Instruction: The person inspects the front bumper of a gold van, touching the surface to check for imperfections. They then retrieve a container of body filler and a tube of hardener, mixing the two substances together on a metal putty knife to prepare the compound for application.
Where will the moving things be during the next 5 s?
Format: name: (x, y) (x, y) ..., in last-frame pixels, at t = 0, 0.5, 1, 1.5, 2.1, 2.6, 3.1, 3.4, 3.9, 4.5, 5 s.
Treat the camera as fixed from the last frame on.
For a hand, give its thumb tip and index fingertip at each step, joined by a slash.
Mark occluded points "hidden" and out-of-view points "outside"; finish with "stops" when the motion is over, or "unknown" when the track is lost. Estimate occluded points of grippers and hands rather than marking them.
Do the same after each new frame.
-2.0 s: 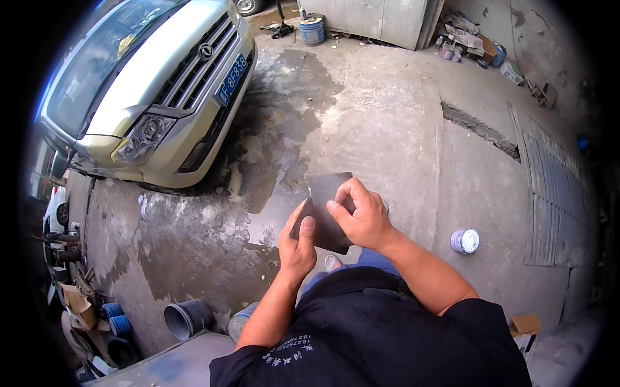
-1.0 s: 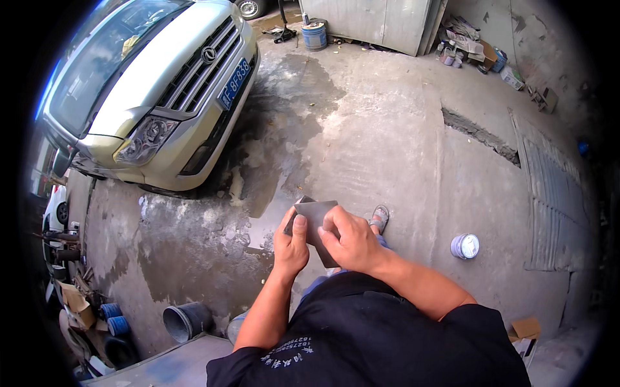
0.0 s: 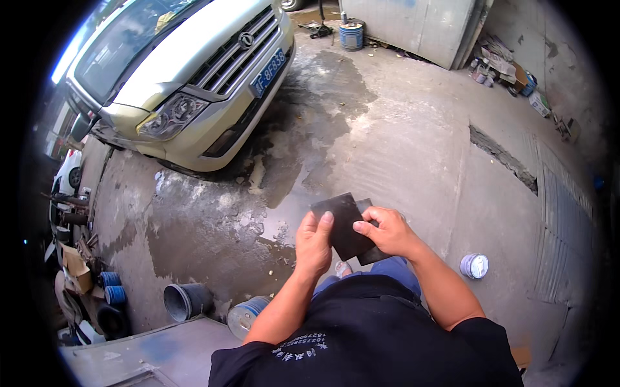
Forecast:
dark metal putty scraper: (369, 237) (369, 216) (353, 222) (367, 238) (370, 238) (360, 218) (353, 236) (361, 232) (359, 232) (369, 197) (357, 202)
shiny metal putty scraper: (342, 225) (339, 239) (339, 252) (341, 249) (319, 237) (329, 263) (306, 231) (303, 237) (334, 247) (344, 266) (331, 250)
left hand: (328, 213)/(333, 209) (342, 226)/(336, 219) (345, 232)/(334, 222) (333, 222)/(331, 220) (308, 213)/(311, 218) (341, 235)/(340, 230) (305, 192)/(310, 203) (314, 203)/(310, 193) (331, 208)/(335, 214) (356, 233)/(353, 237) (345, 212)/(345, 209)
right hand: (357, 227)/(364, 226) (367, 204)/(375, 210) (350, 219)/(358, 219) (361, 233)/(367, 231) (368, 232)/(373, 231) (362, 218)/(363, 199) (357, 235)/(354, 216) (363, 231)/(362, 212) (357, 230)/(359, 211) (370, 191)/(376, 172) (362, 195)/(366, 183)

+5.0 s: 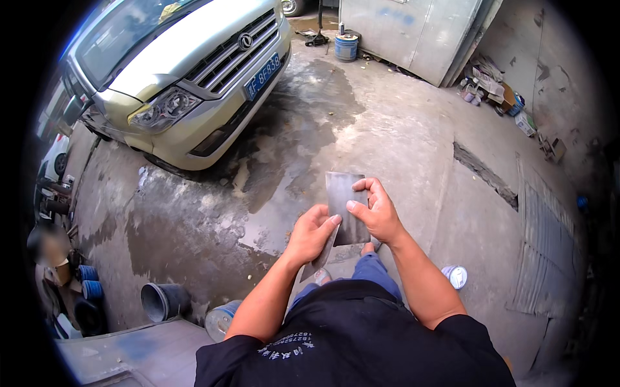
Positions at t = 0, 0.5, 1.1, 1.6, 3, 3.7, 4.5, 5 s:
dark metal putty scraper: (347, 207) (332, 203) (346, 200) (346, 188) (347, 210) (320, 223) (387, 183) (328, 232)
shiny metal putty scraper: (320, 253) (310, 252) (319, 263) (317, 252) (319, 222) (339, 198) (320, 213) (321, 205)
left hand: (335, 217)/(334, 214) (319, 211)/(322, 209) (330, 224)/(332, 231) (323, 213)/(326, 222) (319, 235)/(332, 209) (311, 227)/(326, 204) (304, 216)/(313, 207) (318, 225)/(318, 222)
right hand: (353, 201)/(356, 189) (367, 205)/(365, 208) (352, 209)/(348, 209) (351, 193)/(349, 202) (351, 207)/(355, 191) (332, 220)/(338, 199) (389, 176)/(397, 162) (337, 221)/(338, 216)

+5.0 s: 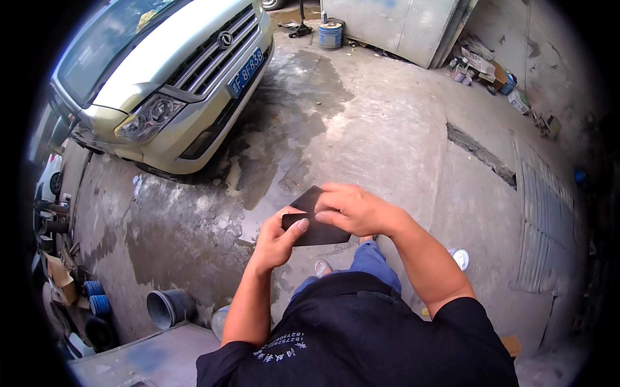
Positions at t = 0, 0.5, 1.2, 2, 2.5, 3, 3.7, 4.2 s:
dark metal putty scraper: (317, 229) (378, 204) (369, 173) (333, 226) (361, 213) (365, 209) (303, 248) (293, 234)
shiny metal putty scraper: (308, 201) (297, 214) (305, 198) (311, 233) (298, 214) (291, 227) (282, 208) (290, 198)
left hand: (306, 222)/(306, 219) (273, 210)/(277, 208) (296, 229)/(303, 215) (304, 223)/(302, 220) (284, 223)/(284, 208) (285, 229)/(293, 222) (261, 198)/(299, 193) (277, 200)/(304, 201)
right hand: (325, 217)/(326, 211) (378, 189)/(380, 193) (377, 185)/(372, 171) (336, 224)/(340, 222) (368, 209)/(368, 193) (370, 219)/(363, 197) (312, 272)/(301, 251) (303, 248)/(296, 226)

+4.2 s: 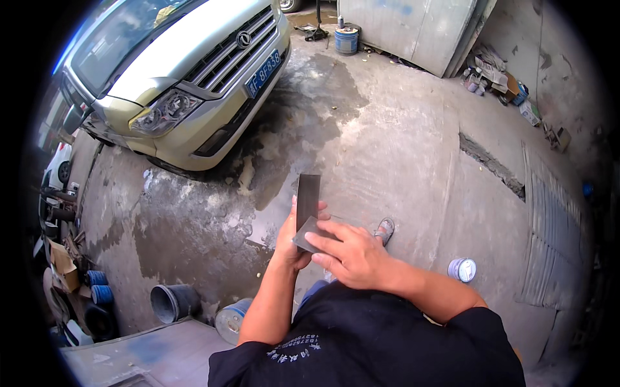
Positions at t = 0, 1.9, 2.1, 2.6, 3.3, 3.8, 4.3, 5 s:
dark metal putty scraper: (312, 236) (377, 200) (362, 219) (373, 222) (347, 226) (361, 238) (358, 257) (398, 261)
shiny metal putty scraper: (308, 200) (346, 241) (343, 234) (354, 232) (334, 251) (290, 256) (325, 267) (355, 279)
left hand: (296, 202)/(322, 203) (334, 261)/(347, 237) (341, 256)/(349, 232) (300, 228)/(301, 218) (331, 236)/(331, 232) (283, 219)/(288, 223) (337, 237)/(339, 231) (380, 252)/(378, 253)
right hand: (321, 250)/(315, 228) (379, 188)/(378, 197) (366, 211)/(366, 218) (371, 218)/(382, 223) (347, 231)/(352, 229) (361, 233)/(365, 235) (355, 251)/(353, 240) (402, 253)/(403, 250)

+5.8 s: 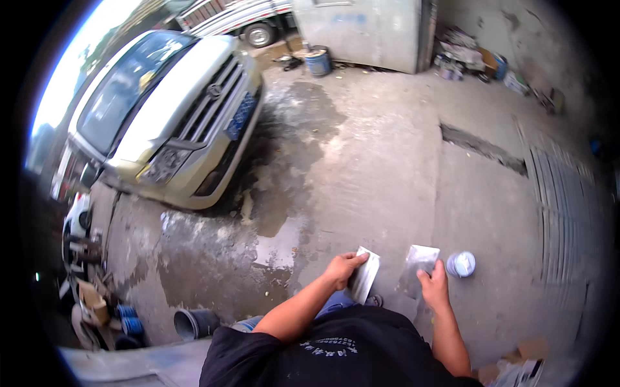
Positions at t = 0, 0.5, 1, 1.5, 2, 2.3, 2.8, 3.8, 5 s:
dark metal putty scraper: (418, 271) (434, 275) (483, 290) (486, 300) (462, 274) (454, 246) (451, 232) (454, 236) (459, 242)
shiny metal putty scraper: (363, 275) (436, 238) (476, 263) (472, 281) (453, 271) (444, 243) (443, 230) (445, 234) (445, 237)
round filler can lid: (465, 263) (465, 263) (465, 263) (465, 263) (465, 263) (465, 263) (465, 263) (462, 262) (472, 292)
white hardener tube: (465, 263) (465, 263) (465, 263) (465, 263) (465, 263) (465, 263) (464, 261) (459, 285) (459, 285)
left hand: (365, 254)/(367, 258) (439, 224)/(440, 220) (484, 251)/(486, 249) (482, 269)/(475, 274) (462, 262)/(462, 263) (451, 234)/(450, 239) (450, 219)/(447, 223) (456, 224)/(453, 226) (459, 227)/(459, 228)
right hand: (420, 270)/(426, 264) (435, 280)/(441, 270) (487, 289)/(483, 291) (495, 296)/(493, 297) (469, 277)/(467, 280) (466, 276)/(466, 277) (461, 266)/(468, 262) (465, 274)/(467, 275) (464, 276)/(465, 275)

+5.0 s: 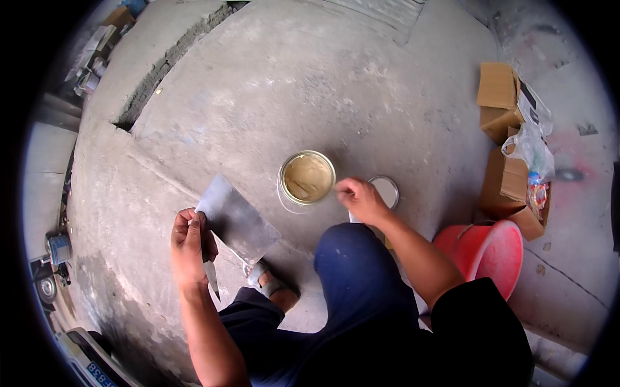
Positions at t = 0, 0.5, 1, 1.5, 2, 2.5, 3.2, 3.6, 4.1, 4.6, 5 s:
dark metal putty scraper: (237, 220) (309, 159) (302, 171) (307, 171) (313, 170) (321, 169) (297, 211) (293, 183) (320, 194) (301, 188) (297, 185)
shiny metal putty scraper: (210, 271) (219, 272) (207, 256) (205, 258) (216, 260) (257, 239) (266, 236) (271, 232) (265, 199) (251, 197) (248, 195)
left hand: (196, 214)/(200, 214) (201, 211)/(210, 216) (196, 220)/(205, 211) (195, 228)/(199, 215) (202, 216)/(211, 215) (242, 220)/(245, 216) (258, 232)/(263, 210) (260, 229)/(263, 205) (257, 217)/(255, 199) (251, 216)/(253, 193) (249, 213)/(249, 189)
right hand: (339, 199)/(337, 193) (319, 179)/(318, 170) (304, 181)/(299, 178) (308, 189)/(305, 187) (321, 184)/(319, 183) (356, 180)/(340, 172) (327, 226)/(306, 225) (318, 205)/(297, 200) (341, 195)/(335, 174) (316, 184)/(307, 165) (309, 181)/(300, 162)

